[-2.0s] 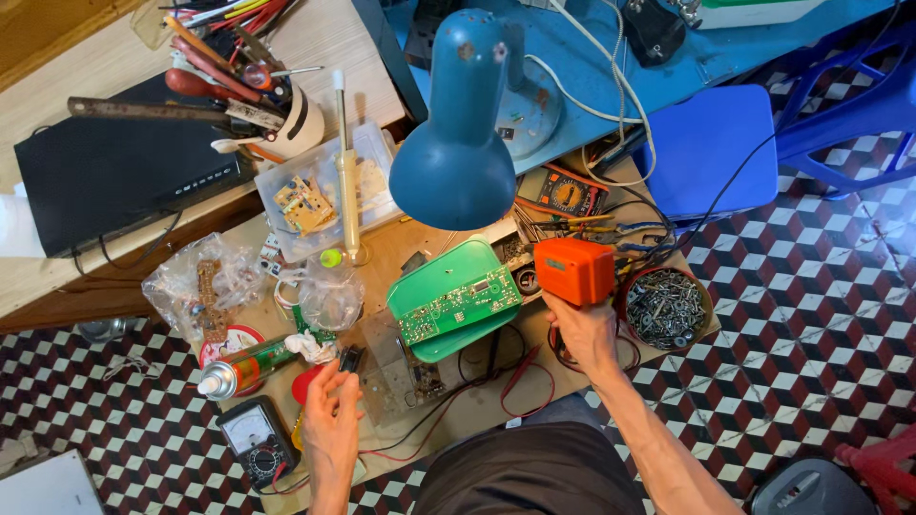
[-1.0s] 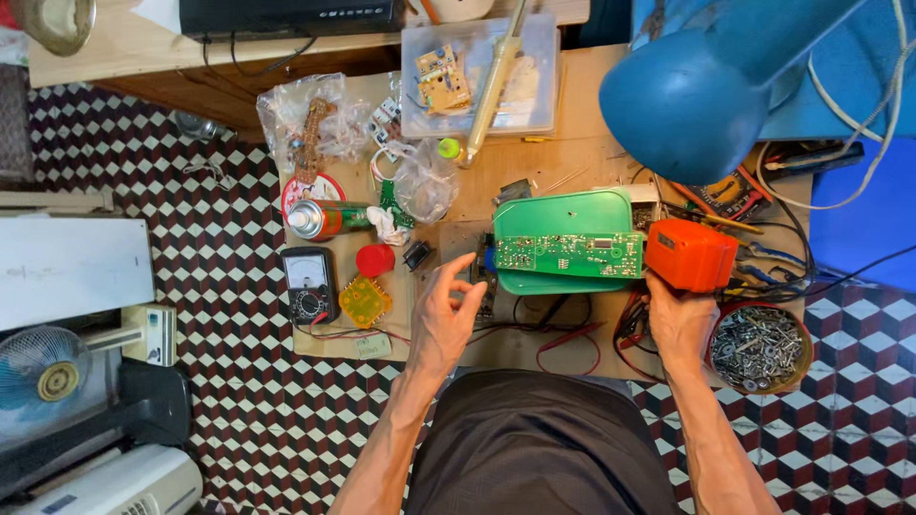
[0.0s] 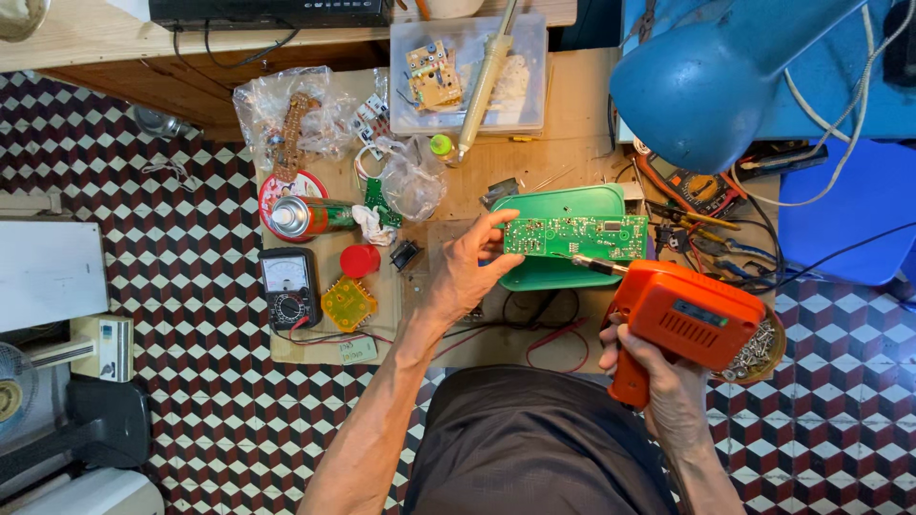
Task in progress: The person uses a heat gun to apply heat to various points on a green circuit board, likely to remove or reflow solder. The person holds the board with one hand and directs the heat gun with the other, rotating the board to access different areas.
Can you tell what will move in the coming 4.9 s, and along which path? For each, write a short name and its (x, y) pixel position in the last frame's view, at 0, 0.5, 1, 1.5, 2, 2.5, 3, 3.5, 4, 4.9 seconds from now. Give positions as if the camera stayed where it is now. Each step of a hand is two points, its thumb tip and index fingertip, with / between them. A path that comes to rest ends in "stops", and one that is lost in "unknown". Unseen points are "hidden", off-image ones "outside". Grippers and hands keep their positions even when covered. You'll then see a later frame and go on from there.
orange soldering gun: (683, 318) (658, 294) (652, 292) (649, 290) (647, 292) (647, 289) (652, 293) (658, 296) (657, 298) (664, 305)
right hand: (626, 332)/(627, 311) (604, 312)/(600, 300) (601, 312)/(601, 300) (598, 307)/(599, 296) (597, 312)/(596, 301) (597, 309)/(598, 297) (599, 312)/(601, 295) (603, 314)/(607, 299) (604, 315)/(608, 304) (611, 322)/(607, 308)

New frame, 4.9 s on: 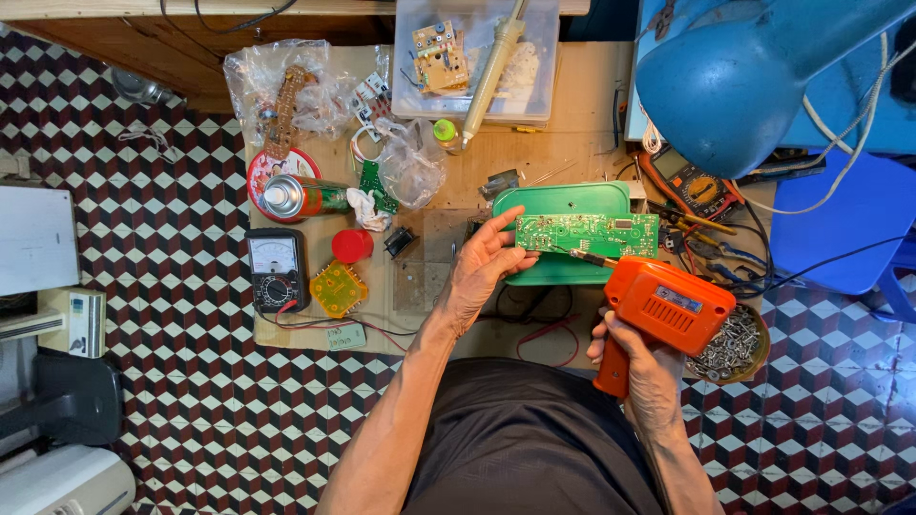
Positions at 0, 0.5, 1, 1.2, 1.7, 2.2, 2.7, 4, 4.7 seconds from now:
orange soldering gun: (667, 308) (664, 305) (663, 302) (663, 301) (663, 301) (665, 302) (664, 299) (769, 322) (713, 301)
left hand: (521, 250)/(520, 210) (522, 250)/(521, 209) (521, 249)/(521, 209) (522, 250)/(522, 209) (522, 251)/(522, 210) (523, 250)/(524, 209) (523, 250)/(523, 210) (512, 261)/(519, 227) (494, 213)/(482, 183)
right hand: (613, 321)/(609, 307) (610, 319)/(608, 307) (612, 316)/(603, 309) (616, 313)/(605, 306) (613, 314)/(604, 306) (616, 315)/(607, 308) (615, 314)/(606, 311) (713, 316)/(700, 306) (647, 312)/(653, 294)

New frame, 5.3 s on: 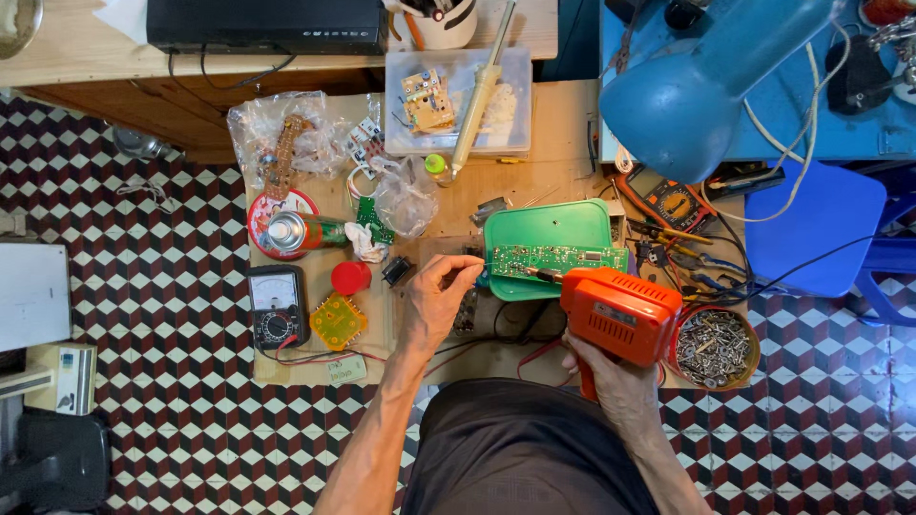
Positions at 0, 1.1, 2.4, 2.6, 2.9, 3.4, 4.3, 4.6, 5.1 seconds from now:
orange soldering gun: (618, 316) (606, 310) (606, 308) (608, 308) (606, 309) (604, 307) (768, 325) (689, 285) (661, 278)
left hand: (477, 269)/(478, 264) (483, 270)/(480, 269) (483, 270)/(480, 269) (484, 272)/(479, 271) (485, 272)/(480, 271) (485, 272)/(480, 270) (480, 333)/(486, 330) (531, 316)/(528, 307) (535, 294)/(528, 280)
right hand: (574, 342)/(574, 326) (563, 331)/(563, 318) (564, 328)/(563, 317) (564, 330)/(564, 317) (562, 328)/(563, 317) (560, 328)/(560, 316) (708, 327)/(706, 318) (649, 300)/(647, 300) (628, 298)/(623, 280)

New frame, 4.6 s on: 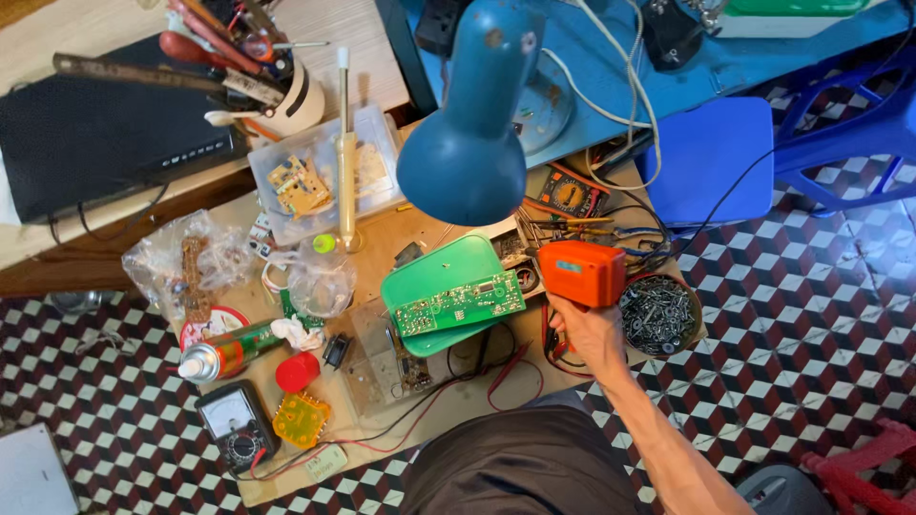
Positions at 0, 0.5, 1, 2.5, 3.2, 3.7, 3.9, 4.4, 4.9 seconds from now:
orange soldering gun: (581, 273) (563, 271) (584, 280) (544, 328) (535, 333) (540, 330) (542, 330) (514, 301) (523, 295)
long green circuit board: (458, 303) (458, 303) (458, 303) (459, 295) (474, 290) (477, 288) (481, 284) (468, 291) (476, 291)
left hand: (382, 376)/(388, 364) (387, 352)/(385, 337) (376, 347)/(364, 329) (389, 318)/(397, 312) (405, 325)/(422, 314) (419, 327)/(428, 315) (422, 324)/(431, 312) (421, 325)/(434, 317) (434, 328)/(446, 313)
right hand: (550, 299)/(552, 298) (539, 300)/(531, 284) (547, 300)/(548, 299) (505, 358)/(502, 343) (498, 366)/(499, 348) (501, 361)/(502, 344) (502, 361)/(500, 342) (471, 328)/(471, 307) (481, 326)/(480, 299)

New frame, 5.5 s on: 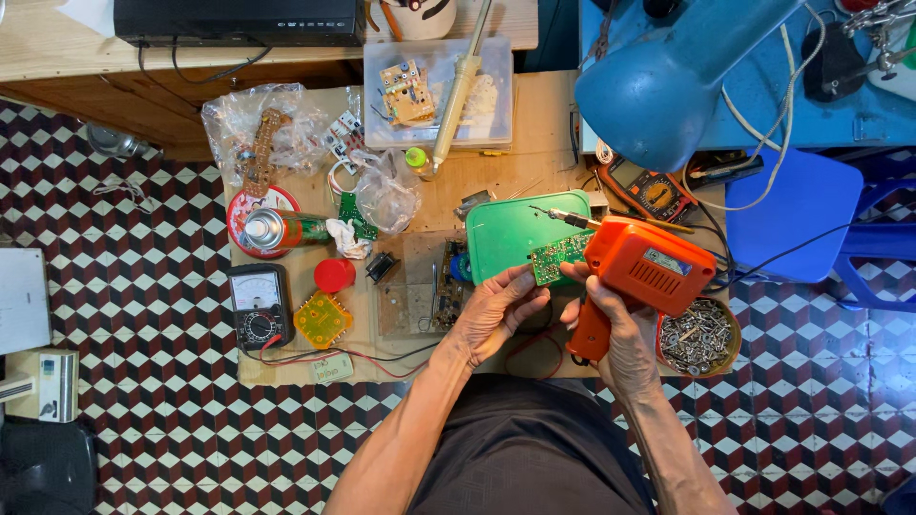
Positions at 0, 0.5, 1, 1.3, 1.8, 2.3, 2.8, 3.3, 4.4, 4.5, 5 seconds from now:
orange soldering gun: (647, 267) (694, 274) (723, 276) (722, 273) (721, 275) (707, 271) (702, 273) (701, 314) (587, 261) stops
long green circuit board: (577, 256) (596, 262) (621, 252) (622, 249) (621, 249) (612, 244) (606, 245) (576, 263) (499, 270) (499, 271) (508, 267)
left hand: (525, 278)/(539, 269) (575, 269)/(589, 266) (619, 266)/(627, 258) (621, 260)/(630, 255) (618, 261)/(627, 259) (597, 263)/(607, 257) (594, 271)/(601, 266) (531, 269)/(549, 261) (465, 281)/(476, 280) (469, 287)/(476, 286) (481, 296)/(493, 294)
right hand: (593, 284)/(585, 266) (643, 285)/(628, 267) (682, 277)/(656, 265) (685, 271)/(658, 260) (680, 273)/(661, 261) (663, 271)/(640, 262) (645, 278)/(636, 265) (633, 320)/(645, 290) (531, 277)/(537, 250) stops

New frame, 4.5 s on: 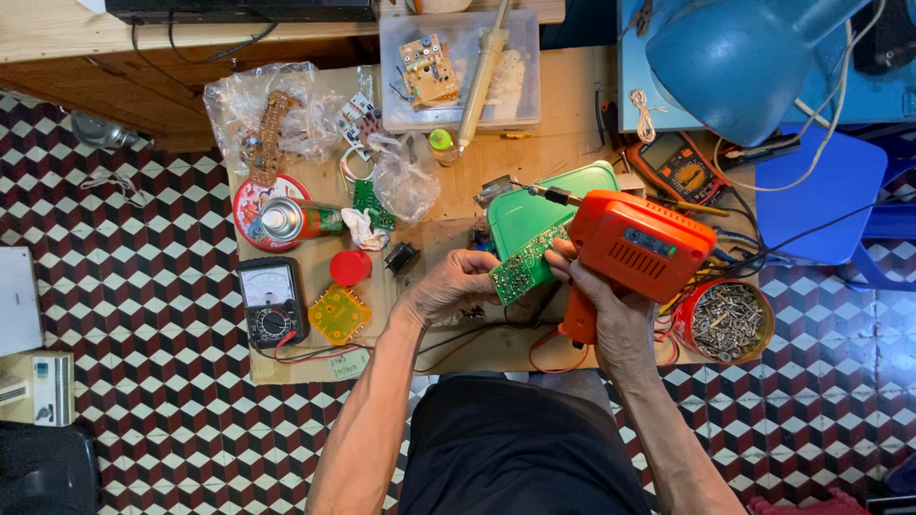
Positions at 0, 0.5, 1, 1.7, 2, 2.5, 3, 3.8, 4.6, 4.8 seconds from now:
orange soldering gun: (640, 248) (639, 244) (643, 264) (636, 275) (580, 247) (591, 244) (617, 266) (712, 316) (687, 270) (687, 265)
long green circuit board: (534, 260) (544, 257) (539, 253) (527, 253) (504, 252) (509, 256) (516, 256) (566, 337) (582, 377) (576, 374)
left hand: (498, 278)/(504, 277) (513, 288)/(523, 285) (508, 300)/(526, 273) (483, 267)/(495, 257) (468, 268)/(481, 255) (477, 283)/(483, 263) (477, 267)/(487, 250) (544, 269)/(562, 270) (584, 295)/(599, 295) (572, 294)/(592, 299)
right hand: (578, 265)/(581, 238) (580, 263)/(585, 235) (580, 282)/(587, 256) (573, 291)/(573, 264) (534, 276)/(546, 246) (536, 265)/(547, 239) (557, 285)/(561, 255) (652, 339)/(646, 318) (634, 306)/(626, 273) (640, 293)/(630, 260)

